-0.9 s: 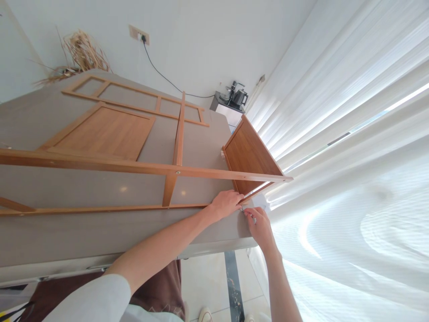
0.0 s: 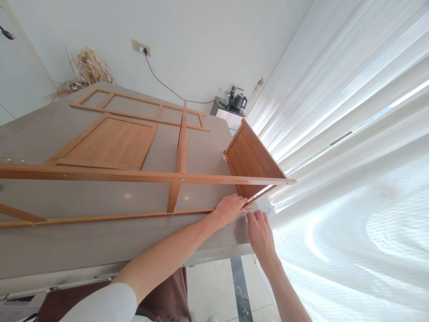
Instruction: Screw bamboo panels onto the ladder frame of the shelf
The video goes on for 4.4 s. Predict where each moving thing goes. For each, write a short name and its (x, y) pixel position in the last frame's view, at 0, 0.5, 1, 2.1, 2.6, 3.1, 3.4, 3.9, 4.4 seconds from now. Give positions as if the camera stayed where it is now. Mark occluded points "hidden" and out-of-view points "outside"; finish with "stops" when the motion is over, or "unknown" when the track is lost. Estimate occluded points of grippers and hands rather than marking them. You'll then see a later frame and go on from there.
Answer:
small metal hex key: (248, 214) (249, 218) (250, 217) (253, 220) (249, 216) (254, 218) stops

